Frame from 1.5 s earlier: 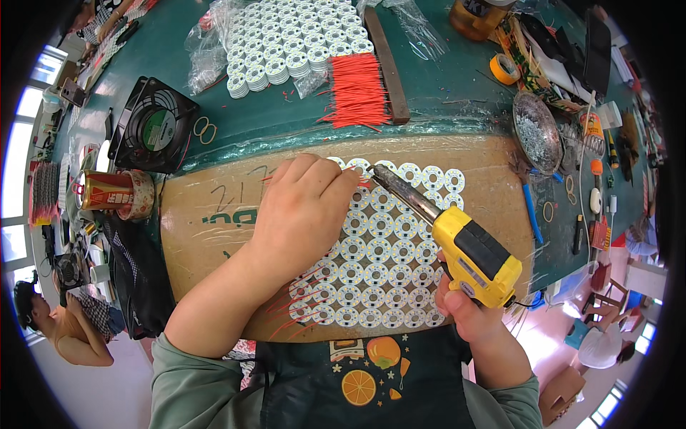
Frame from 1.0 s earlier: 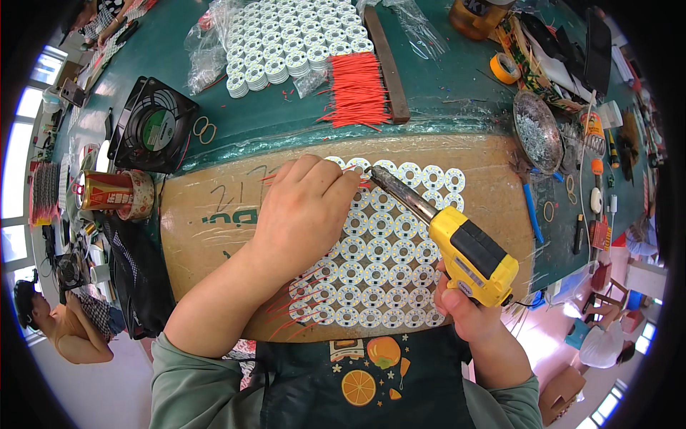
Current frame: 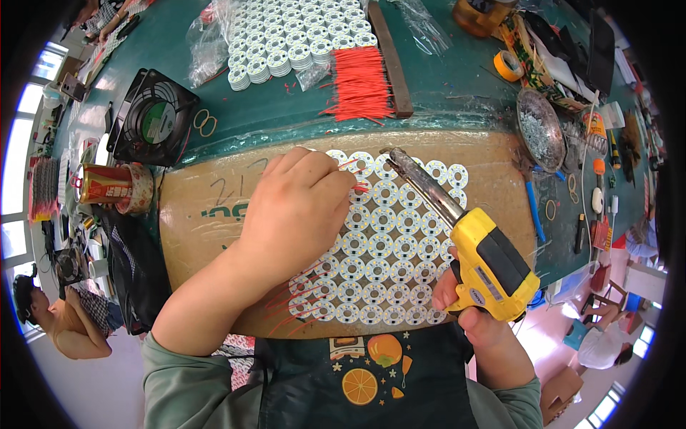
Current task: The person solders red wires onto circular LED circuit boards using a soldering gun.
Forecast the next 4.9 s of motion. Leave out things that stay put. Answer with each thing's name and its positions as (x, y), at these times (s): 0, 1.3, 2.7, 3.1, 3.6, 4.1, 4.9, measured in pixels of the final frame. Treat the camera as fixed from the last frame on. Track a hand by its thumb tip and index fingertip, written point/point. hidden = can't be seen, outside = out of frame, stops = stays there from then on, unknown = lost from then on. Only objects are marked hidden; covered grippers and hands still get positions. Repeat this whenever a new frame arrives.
yellow soldering gun: (477, 239) (464, 250) (463, 261) (463, 262) (470, 257) (468, 272) (450, 284)
bunch of short red wires: (360, 188) (359, 193) (362, 203) (362, 203) (344, 208) (352, 222) (347, 220)
left hand: (342, 192)/(349, 181) (337, 204)/(347, 192) (343, 219)/(350, 207) (344, 221)/(348, 212) (319, 226)/(332, 208) (326, 236)/(343, 222) (327, 236)/(338, 224)
right hand: (463, 321)/(450, 244) (444, 318)/(441, 269) (442, 325)/(445, 284) (443, 326)/(444, 280) (447, 326)/(446, 277) (443, 333)/(446, 307) (428, 339)/(434, 327)

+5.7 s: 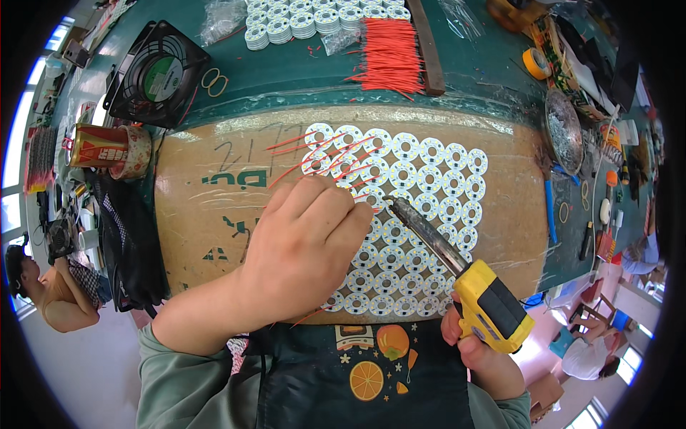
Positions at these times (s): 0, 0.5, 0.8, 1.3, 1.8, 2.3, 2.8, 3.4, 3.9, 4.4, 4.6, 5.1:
yellow soldering gun: (476, 284) (470, 286) (467, 288) (476, 292) (461, 304) (458, 302) (466, 308) (461, 312) (474, 312) (505, 269) (498, 257) (501, 252)
left hand: (342, 227)/(364, 211) (344, 228)/(366, 215) (344, 228)/(366, 215) (342, 229)/(366, 213) (333, 248)/(358, 232) (334, 243)/(356, 230) (338, 249)/(362, 234) (339, 256)/(365, 238) (342, 258)/(365, 239) (370, 112)/(369, 102) (383, 63)/(375, 59) (372, 66)/(366, 58)
right hand: (449, 338)/(452, 326) (440, 340)/(448, 333) (439, 341)/(447, 333) (450, 344)/(454, 335) (435, 357)/(444, 350) (427, 361)/(441, 339) (443, 359)/(450, 348) (434, 361)/(447, 355) (452, 361)/(454, 350) (487, 340)/(470, 268) (479, 330)/(462, 259) (482, 319)/(466, 253)

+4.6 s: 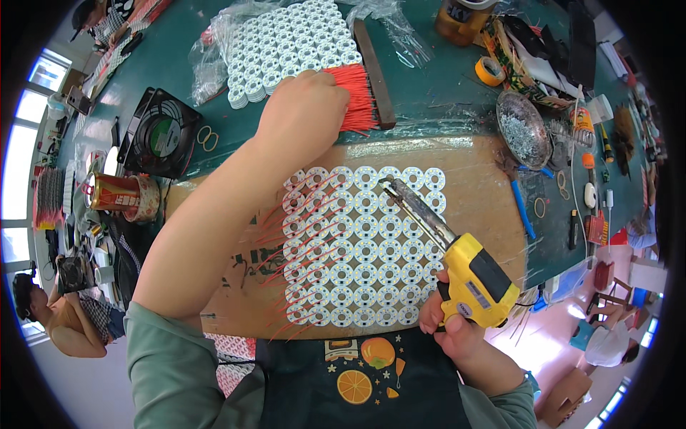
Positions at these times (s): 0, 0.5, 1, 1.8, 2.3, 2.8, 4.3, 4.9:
yellow soldering gun: (465, 261) (469, 256) (471, 257) (477, 261) (457, 316) (446, 333) (451, 340) (456, 344)
bunch of short red wires: hidden (347, 107) (342, 104) (344, 199) (345, 276) (342, 283) (350, 290) (347, 295)
left hand: (342, 106)/(336, 104) (335, 109)/(330, 103) (335, 101)/(331, 96) (268, 123)/(269, 121) (319, 294)/(336, 267) (318, 300)/(332, 278) (328, 309)/(341, 286) (323, 311)/(334, 288)
right hand: (452, 329)/(435, 268) (456, 319)/(438, 262) (456, 319)/(438, 265) (466, 325)/(444, 268) (434, 379)/(428, 321) (423, 377)/(418, 356) (429, 380)/(436, 367) (435, 385)/(434, 365)

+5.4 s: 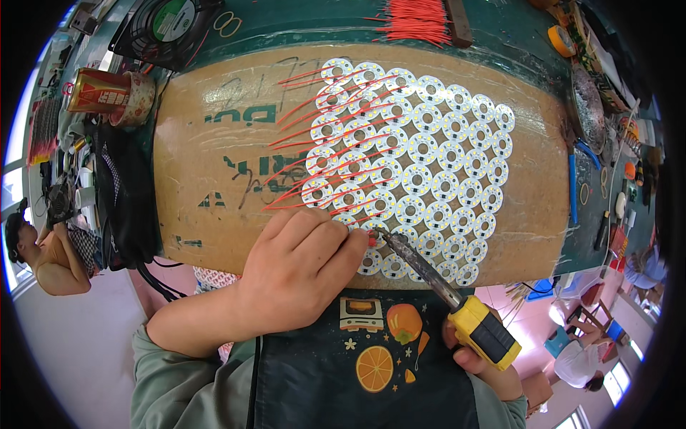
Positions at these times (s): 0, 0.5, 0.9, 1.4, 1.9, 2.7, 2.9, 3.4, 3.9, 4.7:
yellow soldering gun: (469, 315) (468, 315) (475, 320) (467, 318) (474, 323) (460, 324) (456, 323) (459, 325) (459, 323) (467, 323)
bunch of short red wires: (372, 239) (372, 239) (375, 250) (377, 251) (376, 250) (364, 258) stops
left hand: (337, 260)/(360, 235) (339, 257)/(359, 235) (338, 268)/(362, 243) (342, 271)/(368, 244) (355, 268)/(367, 243) (334, 274)/(356, 258) (337, 274)/(355, 259) (333, 269)/(356, 256) (340, 278)/(355, 255) (334, 268)/(355, 255)
right hand: (446, 356)/(438, 323) (445, 354)/(439, 325) (451, 362)/(452, 345) (444, 359)/(448, 345) (449, 363)/(452, 349) (437, 366)/(434, 332) (437, 366)/(434, 332) (435, 367)/(434, 333) (431, 367)/(431, 334) (435, 367)/(437, 335)

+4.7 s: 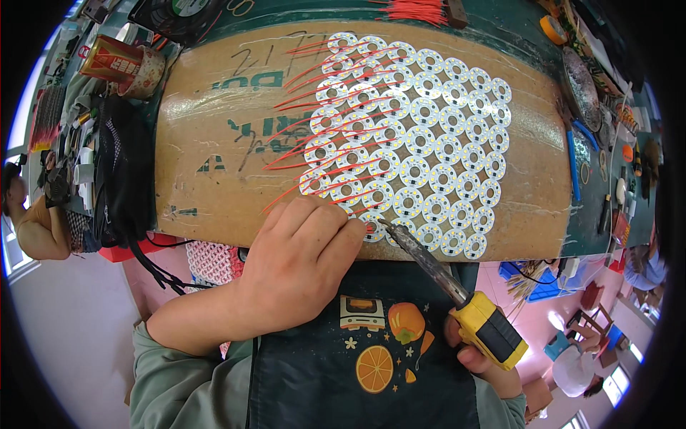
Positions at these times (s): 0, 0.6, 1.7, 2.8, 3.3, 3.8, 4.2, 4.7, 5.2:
yellow soldering gun: (476, 311) (472, 315) (480, 312) (469, 306) (479, 313) (473, 312) (470, 312) (485, 299) (478, 297)
bunch of short red wires: (370, 228) (375, 241) (370, 242) (381, 224) (383, 229) (386, 230) (386, 230) hidden hidden
left hand: (336, 245)/(359, 226) (343, 257)/(367, 237) (332, 250)/(360, 235) (347, 241)/(374, 224) (351, 244)/(378, 227) (353, 251)/(379, 233) (358, 255)/(378, 233) (358, 233)/(384, 219) (360, 222)/(387, 208)
right hand: (444, 359)/(445, 326) (446, 360)/(444, 327) (451, 358)/(457, 344) (444, 350)/(450, 329) (449, 355)/(454, 338) (445, 355)/(445, 324) (445, 352)/(445, 322) (456, 343)/(457, 334) (446, 340)/(453, 335)

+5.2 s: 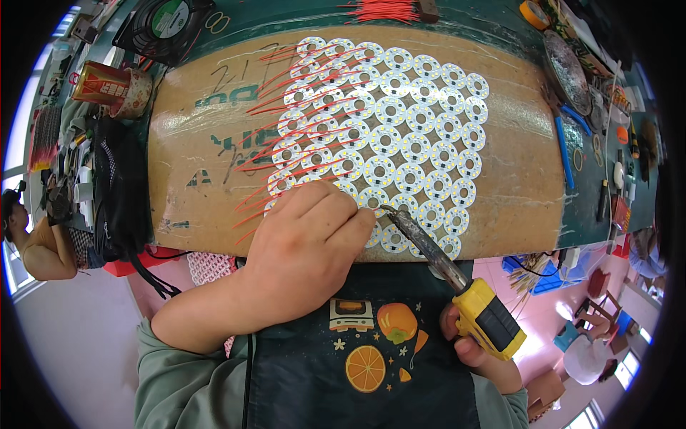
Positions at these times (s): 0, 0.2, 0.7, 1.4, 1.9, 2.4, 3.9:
yellow soldering gun: (475, 299) (473, 299) (517, 284) (555, 187) (549, 186) (545, 187) (550, 191)
left hand: (344, 232)/(369, 217) (351, 240)/(368, 218) (350, 237)/(371, 217) (373, 4)/(365, 2) (366, 11)/(363, 7) outside (270, 4)/(278, 4)
right hand: (443, 345)/(452, 338) (443, 345)/(451, 339) (493, 335)/(478, 292) (542, 247)/(519, 187) (536, 248)/(513, 189) (526, 250)/(512, 191) (532, 252)/(517, 190)

